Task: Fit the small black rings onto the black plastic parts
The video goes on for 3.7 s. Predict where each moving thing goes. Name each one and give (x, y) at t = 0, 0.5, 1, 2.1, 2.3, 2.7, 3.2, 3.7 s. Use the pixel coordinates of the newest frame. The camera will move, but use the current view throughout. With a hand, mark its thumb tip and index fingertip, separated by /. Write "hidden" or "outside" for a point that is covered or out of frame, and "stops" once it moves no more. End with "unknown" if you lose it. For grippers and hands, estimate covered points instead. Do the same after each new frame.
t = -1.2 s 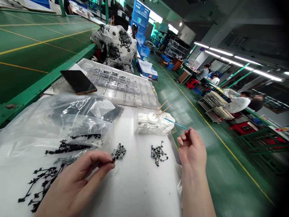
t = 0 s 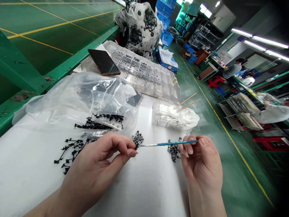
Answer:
blue-handled brush: (169, 143) (194, 124) (195, 123) (193, 125) stops
small black plastic rod part: (136, 149) hidden hidden (140, 151) (142, 153) (143, 156) (142, 157) (139, 154)
small black ring: hidden hidden hidden (152, 146) (150, 151) (145, 155) (143, 157) (143, 157)
right hand: (199, 137)/(197, 143) (216, 131)/(213, 136) (210, 128)/(215, 131) (151, 148)/(152, 147) (148, 157)/(151, 154) (142, 161)/(145, 156) (144, 159)/(142, 157) (141, 160)/(139, 159)

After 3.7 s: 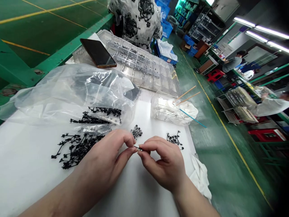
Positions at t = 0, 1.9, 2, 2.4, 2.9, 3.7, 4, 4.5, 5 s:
blue-handled brush: (191, 117) (191, 115) (189, 115) (192, 117) (170, 139) (172, 132) (194, 114) (192, 117) (192, 117)
small black plastic rod part: (137, 148) (133, 145) (133, 145) (131, 143) (131, 141) (134, 143) (133, 144) (130, 138) (132, 141)
left hand: (129, 146)/(131, 151) (132, 144)/(129, 152) (132, 144)/(128, 153) (130, 142)/(126, 152) (128, 140)/(127, 153) (130, 142)/(128, 156) (132, 142)/(129, 154) (129, 138)/(126, 150) (131, 140)/(131, 151)
right hand: (140, 154)/(138, 152) (208, 119)/(204, 122) (208, 119)/(203, 122) (221, 124)/(212, 124) (202, 131)/(198, 132) (203, 128)/(199, 130) (215, 119)/(209, 125) (176, 129)/(177, 127) (139, 140)/(137, 142)

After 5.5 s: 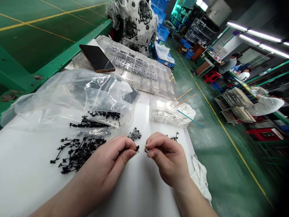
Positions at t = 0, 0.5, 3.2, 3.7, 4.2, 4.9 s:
white wiping cloth: (200, 178) (200, 178) hidden outside outside (189, 183)
right hand: (146, 150)/(146, 150) (139, 152)/(140, 151) unknown

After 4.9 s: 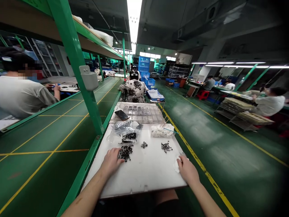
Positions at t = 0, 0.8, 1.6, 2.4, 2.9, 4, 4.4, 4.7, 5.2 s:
white wiping cloth: (178, 165) (178, 162) (178, 163) (178, 162) (171, 148) stops
bunch of black plastic rod parts: hidden (122, 149) (119, 145) (129, 145) (143, 144) (144, 143) (144, 145) stops
left hand: (123, 154)/(122, 149) (124, 147)/(124, 146) (120, 141)/(120, 141) (131, 136)/(133, 137) (143, 140)/(145, 136) (147, 142)/(146, 146) (148, 145)/(147, 146) (148, 146)/(148, 146) (148, 145)/(147, 149)
right hand: (180, 159)/(179, 159) (181, 160)/(183, 157) (182, 161)/(183, 158) (182, 159)/(183, 155) (145, 146)/(145, 143) (149, 145)/(148, 142) (148, 146)/(147, 145) (147, 147)/(147, 146) (151, 146)/(148, 140)

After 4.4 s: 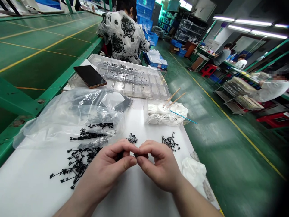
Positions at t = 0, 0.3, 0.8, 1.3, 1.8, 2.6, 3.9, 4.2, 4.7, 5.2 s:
blue-handled brush: (182, 116) (182, 116) (182, 116) (182, 116) (182, 116) (183, 113) (164, 133) (162, 133) stops
bunch of black plastic rod parts: (128, 154) (129, 155) (128, 154) (131, 158) (132, 152) (127, 149) (119, 149) stops
left hand: (137, 155)/(136, 154) (137, 156)/(138, 156) (137, 154)/(133, 162) (141, 155)/(134, 165) (140, 149)/(136, 158) (135, 144)/(132, 153) (126, 144)/(126, 149) (128, 146)/(128, 151) stops
right hand: (137, 160)/(134, 157) (135, 162)/(134, 159) (144, 158)/(139, 147) (146, 154)/(137, 154) (173, 132)/(172, 127) (201, 115)/(198, 119) (190, 123)/(188, 124) (189, 124)/(187, 125) (186, 123)/(184, 125) (186, 123)/(185, 125)

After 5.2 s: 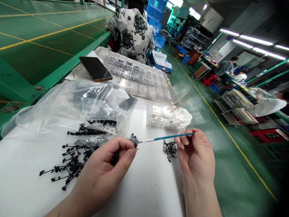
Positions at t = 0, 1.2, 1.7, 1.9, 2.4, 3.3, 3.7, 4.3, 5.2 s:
blue-handled brush: (166, 137) (188, 121) (187, 122) (187, 122) (187, 122) (187, 122) (187, 122) (187, 122) (184, 120)
bunch of black plastic rod parts: (123, 153) (117, 145) (117, 144) (118, 146) (132, 155) (133, 154) (133, 153) (131, 157) (130, 160)
small black ring: hidden hidden hidden (137, 141) (151, 150) (145, 154) (147, 153) hidden hidden
left hand: (133, 148)/(132, 155) (131, 140)/(125, 143) (127, 138)/(124, 141) (129, 140)/(127, 144) (140, 152)/(140, 162) (140, 154)/(140, 154) (142, 152)/(140, 158) (142, 153)/(139, 164) (144, 159)/(136, 160)
right hand: (196, 131)/(193, 133) (207, 125)/(204, 128) (139, 143)/(136, 140) (140, 142)/(137, 143) (150, 153)/(152, 151) (144, 157)/(145, 156) (146, 155)/(147, 155) (152, 159)/(147, 155) (202, 123)/(197, 128)

